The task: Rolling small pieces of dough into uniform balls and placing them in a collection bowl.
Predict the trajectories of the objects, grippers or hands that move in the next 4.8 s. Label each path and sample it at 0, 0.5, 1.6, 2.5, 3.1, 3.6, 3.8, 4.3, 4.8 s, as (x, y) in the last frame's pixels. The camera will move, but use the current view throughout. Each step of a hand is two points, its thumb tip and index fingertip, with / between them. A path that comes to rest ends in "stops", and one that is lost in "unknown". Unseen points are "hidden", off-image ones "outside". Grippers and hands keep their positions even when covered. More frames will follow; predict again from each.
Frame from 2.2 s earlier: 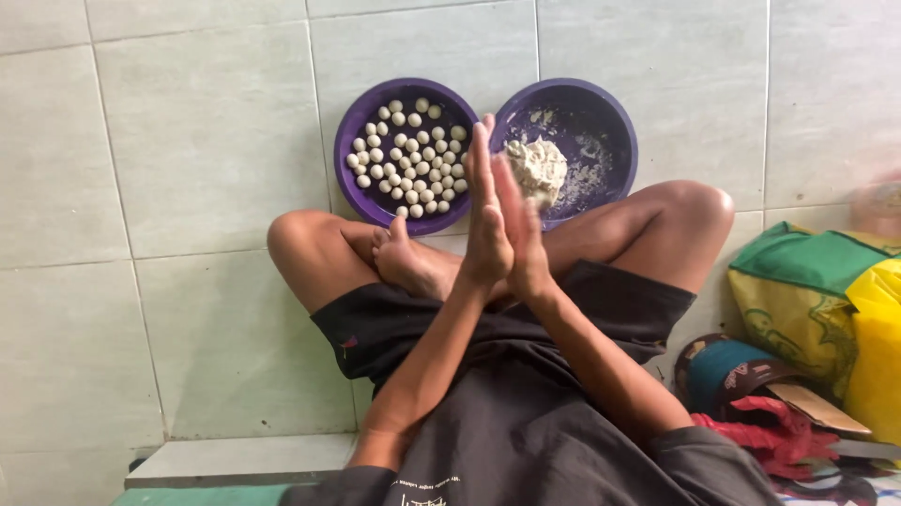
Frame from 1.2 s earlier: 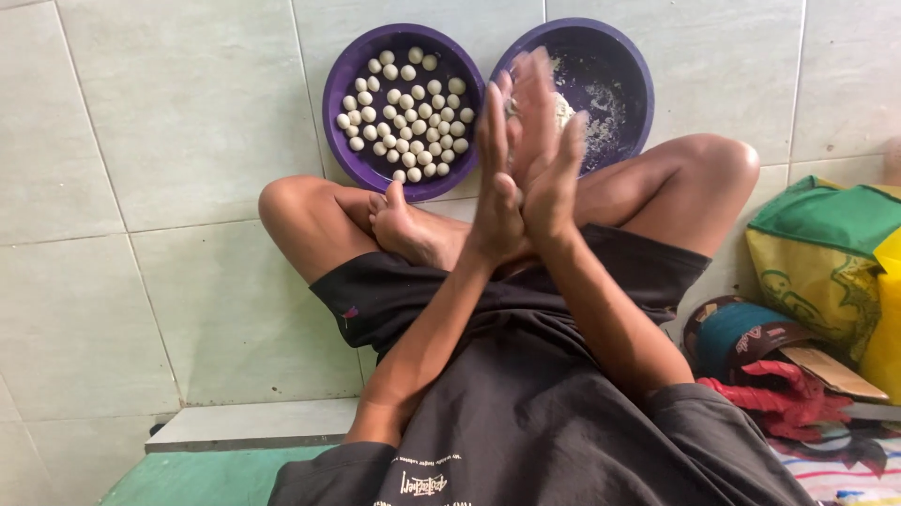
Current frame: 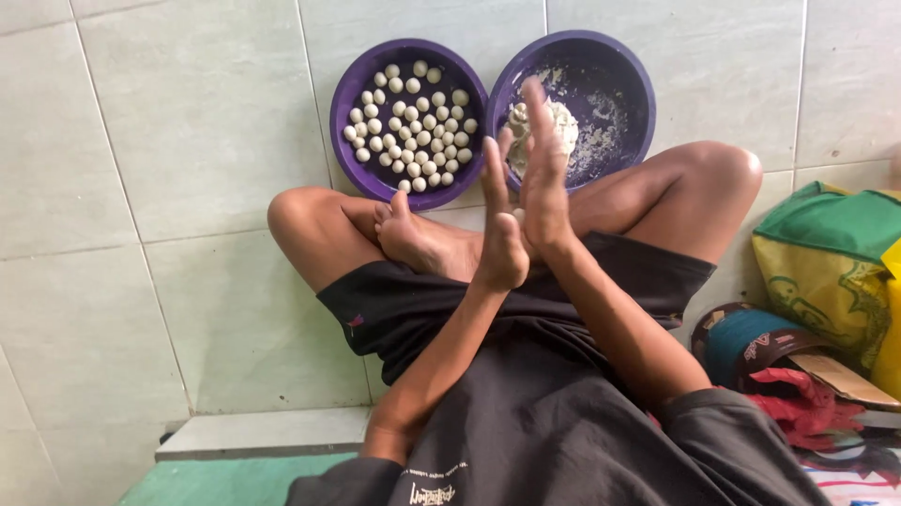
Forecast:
small white dough ball: (518, 215) hidden (503, 204) (513, 209) (519, 212) (513, 215) (500, 222) (501, 220) (473, 187)
left hand: (500, 214)/(487, 140) (492, 213)/(485, 133) (461, 184)/(455, 99) (484, 197)/(479, 110) (490, 213)/(469, 124) (482, 224)/(468, 132) (462, 195)/(443, 104) (467, 189)/(446, 110) (371, 119)/(359, 80)
right hand: (545, 154)/(535, 92) (528, 175)/(520, 123) (550, 144)/(515, 95) (565, 130)/(530, 76) (562, 143)/(531, 84) (552, 134)/(525, 80) (536, 170)/(504, 123) (541, 163)/(504, 119) (477, 172)/(457, 164)

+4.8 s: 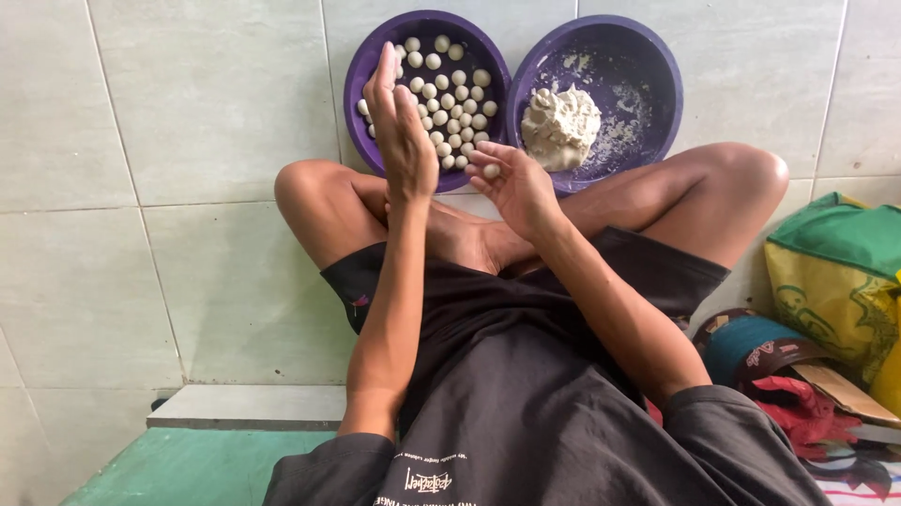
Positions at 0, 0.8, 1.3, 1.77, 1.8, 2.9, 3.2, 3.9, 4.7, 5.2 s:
left hand: (397, 92)/(385, 49) (364, 101)/(377, 84) (432, 88)/(440, 71) (529, 141)/(532, 108) (528, 143)/(531, 108) (538, 149)/(539, 114) (539, 149)/(538, 113) (538, 148)/(537, 111) (541, 143)/(545, 132) (545, 153)/(532, 126)
right hand: (498, 156)/(476, 146) (450, 143)/(442, 143) (562, 117)/(555, 98) (545, 142)/(553, 95) (544, 141)/(553, 96) (561, 134)/(572, 141) (572, 132)/(570, 138) (574, 136)/(576, 149) (547, 139)/(552, 125) (547, 141)/(542, 136)

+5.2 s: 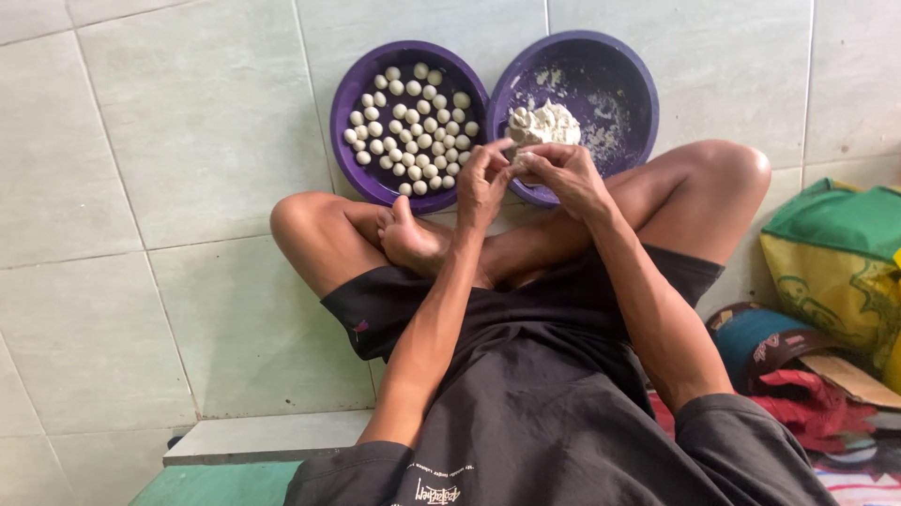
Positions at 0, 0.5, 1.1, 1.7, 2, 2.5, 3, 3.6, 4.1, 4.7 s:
small white dough ball: (518, 164) (504, 148) hidden hidden hidden hidden hidden hidden hidden hidden
left hand: (524, 165)/(509, 140) (499, 156)/(506, 132) (491, 180)/(497, 133) (496, 161)/(474, 117) (481, 166)/(456, 125) (469, 174)/(442, 140) (500, 152)/(480, 118) (518, 177)/(502, 150) (518, 158)/(505, 133) (515, 146)/(501, 105)
right hand: (524, 153)/(521, 149) (531, 137)/(520, 152) (536, 130)/(522, 133) (519, 139)/(492, 96) (504, 143)/(469, 99) (478, 136)/(448, 97) (539, 138)/(506, 101) (552, 156)/(525, 121) (549, 157)/(516, 132) (541, 148)/(508, 127)

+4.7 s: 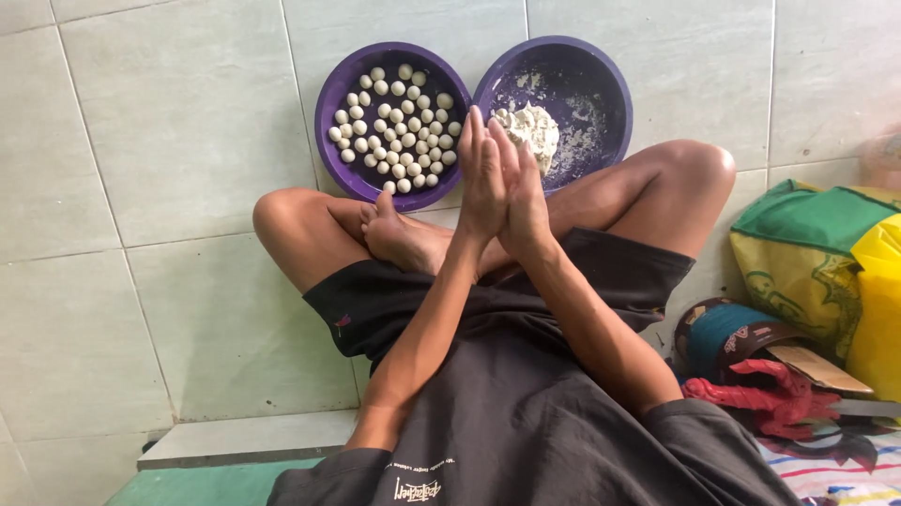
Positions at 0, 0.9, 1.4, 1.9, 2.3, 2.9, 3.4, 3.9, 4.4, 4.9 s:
left hand: (494, 145)/(481, 107) (516, 183)/(511, 113) (509, 180)/(505, 114) (523, 191)/(512, 121) (509, 181)/(497, 111) (529, 183)/(498, 121) (451, 155)/(459, 81) (480, 190)/(475, 109) (463, 178)/(472, 110) (499, 195)/(485, 126)
right hand: (519, 149)/(488, 129) (522, 157)/(495, 140) (542, 152)/(504, 111) (562, 144)/(521, 97) (561, 162)/(525, 109) (579, 140)/(540, 85) (568, 129)/(526, 79) (556, 144)/(514, 88) (560, 139)/(517, 93) (550, 158)/(516, 111)

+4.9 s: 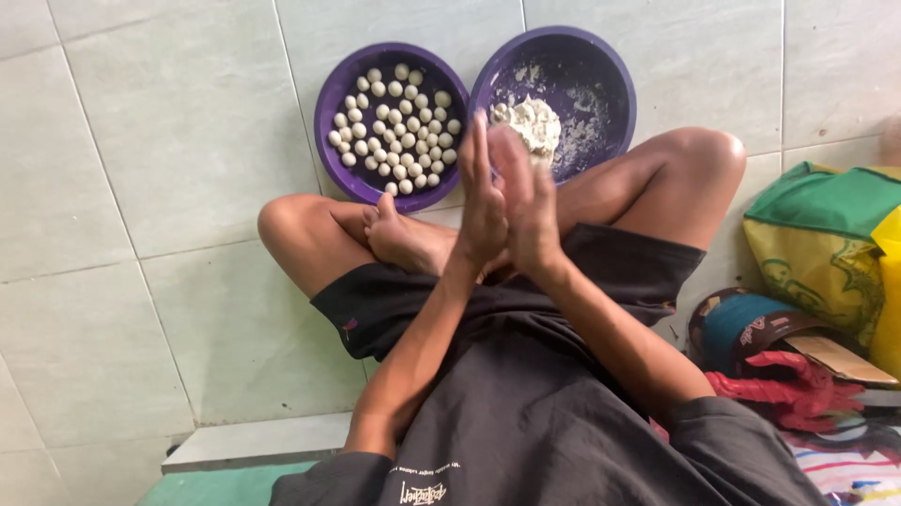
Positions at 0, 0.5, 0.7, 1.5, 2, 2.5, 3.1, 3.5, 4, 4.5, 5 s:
small white dough ball: hidden hidden hidden (491, 201) (477, 163) (452, 159) hidden hidden hidden hidden hidden
left hand: (501, 192)/(484, 121) (503, 200)/(494, 129) (489, 185)/(478, 124) (454, 149)/(436, 97) (413, 131)/(401, 101) (389, 128)/(389, 110) (412, 126)/(412, 114) (483, 141)/(481, 127) (505, 159)/(503, 124) stops
right hand: (550, 152)/(516, 104) (546, 142)/(510, 100) (545, 143)/(508, 104) (515, 159)/(483, 135) (478, 165)/(463, 148) (449, 156)/(443, 147) (462, 141)/(468, 110) (553, 135)/(544, 118) (533, 147)/(545, 142) (548, 140)/(546, 130) (544, 139)/(545, 154)

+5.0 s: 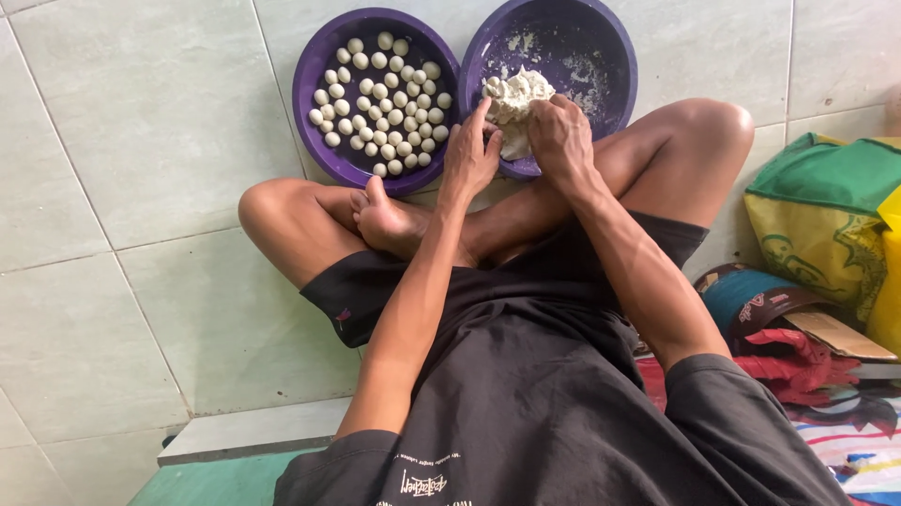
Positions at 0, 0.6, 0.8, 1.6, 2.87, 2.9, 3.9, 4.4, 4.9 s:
small white dough piece: hidden (530, 112) (520, 118) (505, 124) (486, 124) (484, 126) (489, 123) (491, 121) (500, 129)
left hand: (497, 133)/(487, 96) (508, 128)/(498, 97) (519, 134)/(505, 102) (502, 127)/(501, 117) (490, 127)/(492, 108) (489, 127)/(492, 110) (469, 115)/(489, 136) (490, 125)/(489, 95) (508, 134)/(500, 117)
right hand: (536, 111)/(538, 128) (525, 109)/(532, 97) (519, 112)/(518, 108) (505, 131)/(504, 112) (522, 107)/(506, 116) (525, 106)/(509, 115) (536, 110)/(522, 120) (535, 112)/(521, 120) (538, 102)/(522, 107)

